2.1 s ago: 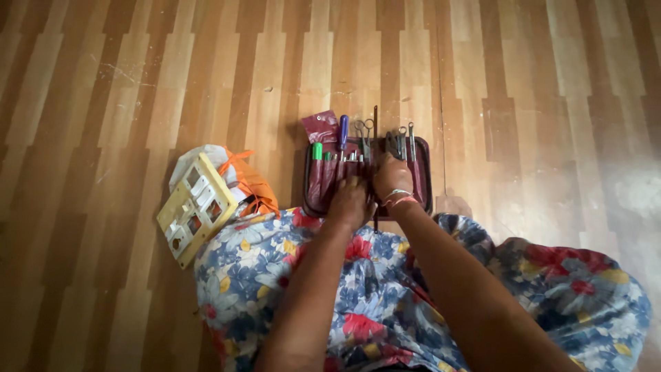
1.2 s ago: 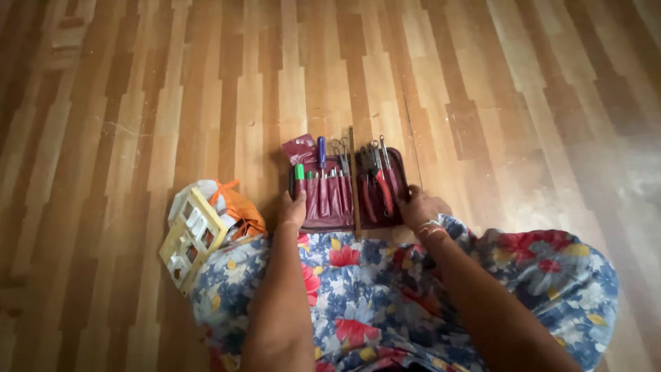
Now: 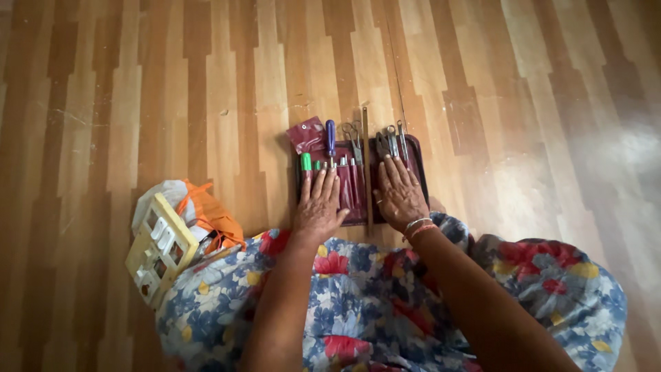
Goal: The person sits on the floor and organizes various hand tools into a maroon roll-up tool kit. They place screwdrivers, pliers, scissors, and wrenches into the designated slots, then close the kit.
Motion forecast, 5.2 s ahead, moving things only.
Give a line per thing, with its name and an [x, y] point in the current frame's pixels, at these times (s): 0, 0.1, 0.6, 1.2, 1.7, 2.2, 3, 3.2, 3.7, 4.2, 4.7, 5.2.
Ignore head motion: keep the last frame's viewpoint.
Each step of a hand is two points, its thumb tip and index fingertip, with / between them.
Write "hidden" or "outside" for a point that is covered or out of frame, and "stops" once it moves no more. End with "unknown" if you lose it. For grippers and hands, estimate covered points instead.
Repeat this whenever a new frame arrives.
red-handled pliers: [387, 163] [387, 163] [385, 160] [439, 155] stops
silver ring wrench: [395, 153] [395, 153] [395, 153] [395, 153] [384, 162] [386, 156] [433, 155] [433, 156] [425, 155] stops
flat silver metal tool: [403, 141] [403, 141] [403, 141] [403, 141] [403, 141] [403, 141] [403, 141] [403, 141] [389, 132] [447, 105] hidden hidden
left hand: [349, 211]/[336, 175] [348, 211]/[336, 176] [365, 232]/[360, 190] stops
right hand: [378, 189]/[384, 162] [378, 189]/[385, 161] [381, 192]/[403, 156] [430, 180]/[451, 154] [385, 188]/[401, 178] [397, 185]/[401, 184] [445, 183]/[448, 184] [442, 174]/[450, 179] [392, 143]/[411, 141] [450, 108]/[448, 115] [422, 143]/[428, 141] [377, 118]/[387, 120]

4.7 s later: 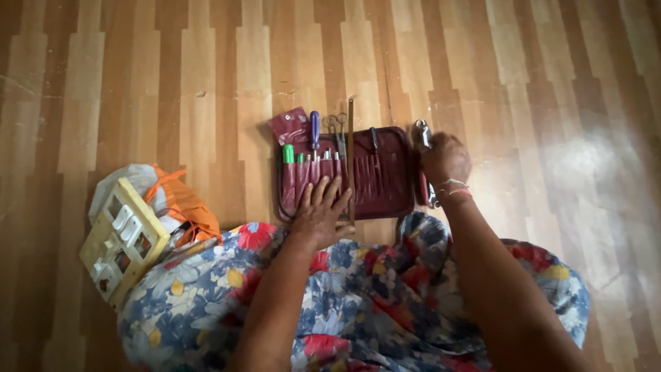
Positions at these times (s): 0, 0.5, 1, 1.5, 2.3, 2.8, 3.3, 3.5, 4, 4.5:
thin black and yellow tool: [374, 141] [376, 129] [442, 160] [445, 168] [434, 184] stops
blue-handled screwdriver: [315, 134] [315, 134] [315, 134] [315, 134] [320, 137] [362, 58] [411, 151] [412, 153] [411, 155] hidden
hacksaw blade: [350, 162] [350, 162] [350, 162] [350, 162] [350, 162] [350, 162] [350, 162] [350, 162] [347, 166] [422, 94]
left hand: [352, 230]/[348, 187] [353, 233]/[349, 189] [340, 179]/[327, 153] [304, 152]/[282, 135] [304, 167]/[291, 148] [300, 167]/[292, 144] [367, 214]/[357, 171] [361, 221]/[348, 181] [360, 222]/[340, 180] [348, 214]/[338, 181]
right hand: [415, 143]/[421, 142] [371, 116]/[380, 119] [437, 145]/[443, 146] [431, 170]/[441, 164] [315, 158]/[329, 154] [348, 81]/[349, 83] [414, 165]/[423, 167] [415, 167]/[422, 169] [352, 154]/[357, 155] [424, 110]/[418, 109]

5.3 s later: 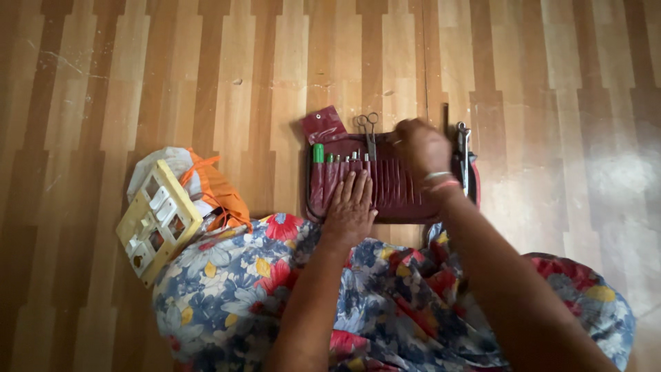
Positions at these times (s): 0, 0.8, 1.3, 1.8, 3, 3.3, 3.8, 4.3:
small steel scissors: [369, 130] [363, 100] [460, 159] hidden hidden hidden hidden hidden
bunch of metal screwdriver bits: [353, 157] [353, 157] [353, 157] [353, 157] [354, 142] [359, 137] [359, 124] [444, 107]
left hand: [377, 212]/[369, 177] [373, 212]/[365, 177] [375, 212]/[366, 177] [380, 220]/[363, 180] [382, 227]/[362, 180] stops
right hand: [400, 143]/[402, 145] [363, 116]/[372, 120] [459, 161]/[467, 157] [384, 147]/[387, 144] [346, 146]/[367, 130] [352, 144]/[362, 128] [350, 134]/[356, 123] [452, 110]/[454, 91]

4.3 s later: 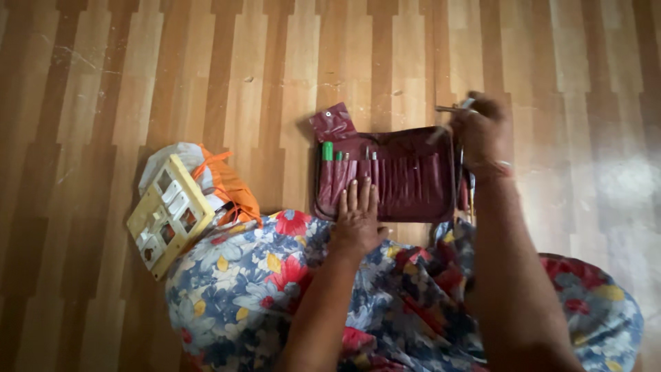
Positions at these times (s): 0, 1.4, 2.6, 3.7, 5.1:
bunch of metal screwdriver bits: [454, 112] [470, 160] hidden [467, 179] hidden
thin metal screwdriver bit: [368, 157] [368, 157] [394, 111] [472, 175] hidden
thick metal screwdriver bit: [375, 156] [375, 156] [375, 156] [372, 150] [479, 167]
right hand: [462, 114]/[464, 95] [472, 143]/[473, 136] [409, 86]/[407, 86] [367, 156]/[380, 155] [484, 157]/[484, 158]

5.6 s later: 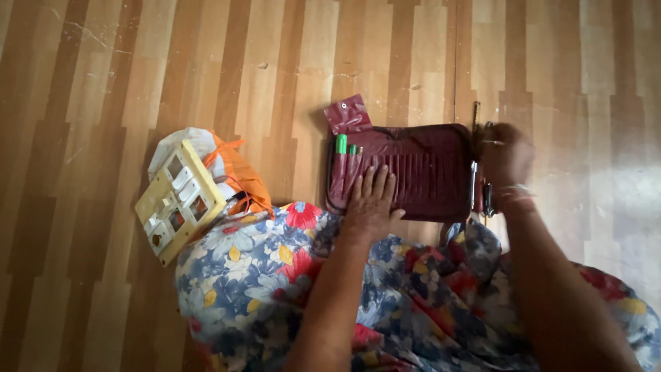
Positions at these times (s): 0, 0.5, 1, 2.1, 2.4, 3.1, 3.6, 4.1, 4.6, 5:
small green screwdriver: [353, 150] [362, 125] [372, 99] [474, 166] stops
large green-handled tool: [341, 144] [341, 144] [341, 144] [337, 140] [345, 120] [491, 121] [464, 124] [502, 136] [486, 130] [465, 123]
left hand: [403, 212]/[390, 172] [396, 206]/[387, 176] [403, 210]/[390, 171] [399, 214]/[389, 179] [398, 212]/[391, 177] [401, 210]/[396, 173] [395, 215]/[396, 178] [401, 224]/[399, 181] [400, 227]/[401, 186] [400, 231]/[402, 187]
right hand: [487, 134]/[488, 130] [350, 146]/[363, 140] [383, 81]/[386, 78] [338, 143]/[348, 136] [336, 122]/[347, 118] [506, 106]/[509, 103] [467, 112]/[489, 103] [517, 133]/[534, 128] [496, 123]/[515, 115] [465, 115]/[485, 105]

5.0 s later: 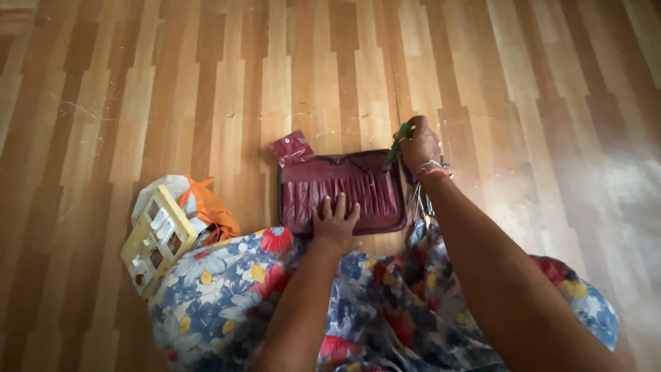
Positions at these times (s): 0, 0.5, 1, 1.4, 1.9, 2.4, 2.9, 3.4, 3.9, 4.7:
large green-handled tool: [400, 141] [379, 146] [378, 148] [379, 147] [377, 147] [379, 147] [389, 145] [388, 148] [381, 137] [396, 154]
right hand: [396, 134]/[411, 123] [372, 138]/[380, 124] [371, 138]/[380, 127] [371, 138]/[377, 127] [372, 135]/[379, 125] [375, 134]/[382, 123] [387, 134]/[398, 124] [385, 139]/[392, 126] [380, 129]/[388, 119] [394, 141]/[407, 132]

